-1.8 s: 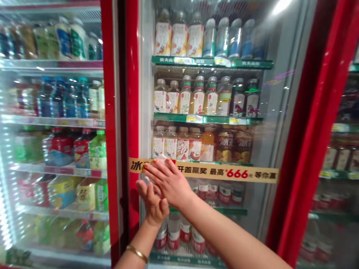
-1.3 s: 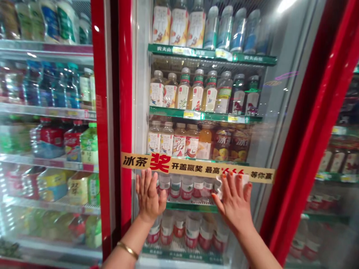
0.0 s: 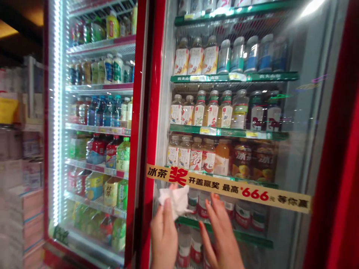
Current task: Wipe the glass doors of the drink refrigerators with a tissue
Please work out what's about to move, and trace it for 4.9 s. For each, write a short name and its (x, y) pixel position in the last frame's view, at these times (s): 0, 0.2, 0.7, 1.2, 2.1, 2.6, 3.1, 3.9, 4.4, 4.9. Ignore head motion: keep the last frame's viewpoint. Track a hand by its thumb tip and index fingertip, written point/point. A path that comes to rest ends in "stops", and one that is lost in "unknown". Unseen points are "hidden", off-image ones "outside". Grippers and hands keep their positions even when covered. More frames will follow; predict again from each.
white tissue: (174, 200) (138, 176) (164, 200) (160, 192) (178, 177) (194, 187) (183, 187) (202, 187) (160, 164) (166, 149)
left hand: (167, 200)/(168, 192) (150, 184)/(143, 168) (189, 213)/(175, 192) (185, 205)/(169, 190) (204, 198)/(185, 171) (220, 212)/(202, 180) (208, 207)/(193, 178) (225, 204)/(208, 176) (182, 177)/(171, 157) (185, 178)/(182, 153)
right hand: (205, 223)/(205, 202) (256, 214)/(266, 196) (263, 215)/(274, 198) (263, 216)/(274, 200) (260, 213)/(274, 199) (261, 214)/(274, 201) (260, 215)/(274, 201) (261, 214)/(273, 201) (241, 200)/(244, 184) (239, 195)/(243, 178)

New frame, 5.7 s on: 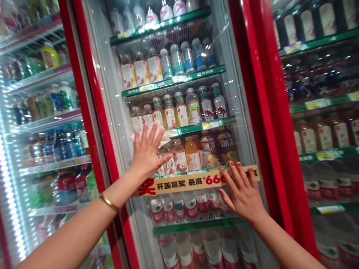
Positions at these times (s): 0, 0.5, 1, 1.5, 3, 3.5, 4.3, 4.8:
white tissue: (150, 137) (187, 131) (227, 148) (236, 167) (203, 253) (294, 236) (195, 220) (192, 227)
left hand: (177, 166)/(174, 140) (206, 168)/(207, 136) (235, 175)/(240, 145) (248, 189)/(255, 170) (193, 244)/(200, 227) (159, 231)/(154, 211) (159, 216)/(153, 204) (159, 219)/(153, 206)
right hand: (218, 189)/(222, 170) (227, 187)/(232, 172) (233, 189)/(251, 173) (237, 191)/(253, 177) outside/(232, 233) (278, 238)/(283, 215) (180, 237)/(197, 207) (183, 246)/(187, 212)

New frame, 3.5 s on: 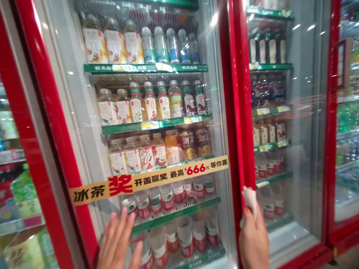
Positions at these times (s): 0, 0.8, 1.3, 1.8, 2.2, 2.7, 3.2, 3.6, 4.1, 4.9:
white tissue: (249, 203) (174, 210) (172, 216) (187, 192) (179, 185) (155, 203) (130, 209) (135, 207) (170, 205) (202, 178)
left hand: (136, 230)/(131, 210) (135, 214)/(129, 202) (135, 217)/(128, 205) unknown
right hand: (240, 207)/(243, 190) (159, 230)/(177, 197) (162, 237)/(167, 204) (173, 212)/(178, 184) (168, 200)/(173, 176) (145, 228)/(133, 206) (123, 229)/(104, 219) (129, 225)/(118, 206) (162, 216)/(165, 195) (182, 187)/(196, 170)

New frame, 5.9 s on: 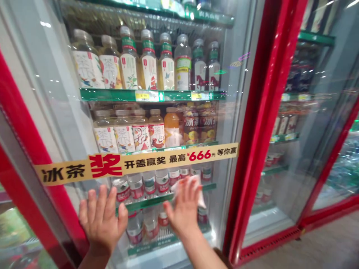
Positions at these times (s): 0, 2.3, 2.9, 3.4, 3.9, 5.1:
white tissue: (188, 191) hidden hidden (257, 166) (194, 188) (197, 218)
left hand: (124, 202)/(115, 191) outside unknown

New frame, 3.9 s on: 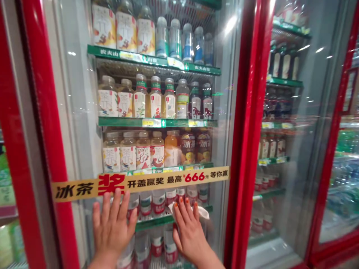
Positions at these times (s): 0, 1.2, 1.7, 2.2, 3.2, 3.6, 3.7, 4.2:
white tissue: (188, 211) (190, 244) outside (249, 206) (214, 177) (200, 179) (187, 173) (167, 178)
left hand: (133, 206)/(127, 193) (180, 256)/(181, 250) (172, 261)/(175, 244) (129, 232)/(126, 211) (125, 207)/(117, 194) (125, 207)/(117, 194) (125, 207)/(117, 194) (121, 212)/(104, 203)
right hand: (175, 227)/(174, 207) (195, 258)/(190, 245) (209, 266)/outside (243, 205)/(251, 191) (186, 193)/(207, 176) (172, 200)/(190, 178) (159, 197)/(178, 174) (140, 204)/(157, 176)

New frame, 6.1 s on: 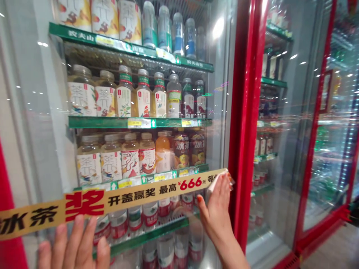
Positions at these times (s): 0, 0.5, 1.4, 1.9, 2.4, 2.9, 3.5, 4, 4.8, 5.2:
white tissue: (220, 184) (201, 173) (212, 204) (214, 235) (195, 204) (87, 244) (46, 257) outside (157, 231) (169, 201)
right hand: (194, 199)/(217, 181) (167, 194)/(198, 170) (183, 218)/(207, 201) (187, 250)/(209, 234) (172, 224)/(192, 205) outside/(75, 245) outside/(29, 257) (185, 233)/(190, 216) (194, 241)/(196, 229) (196, 247)/(202, 237)

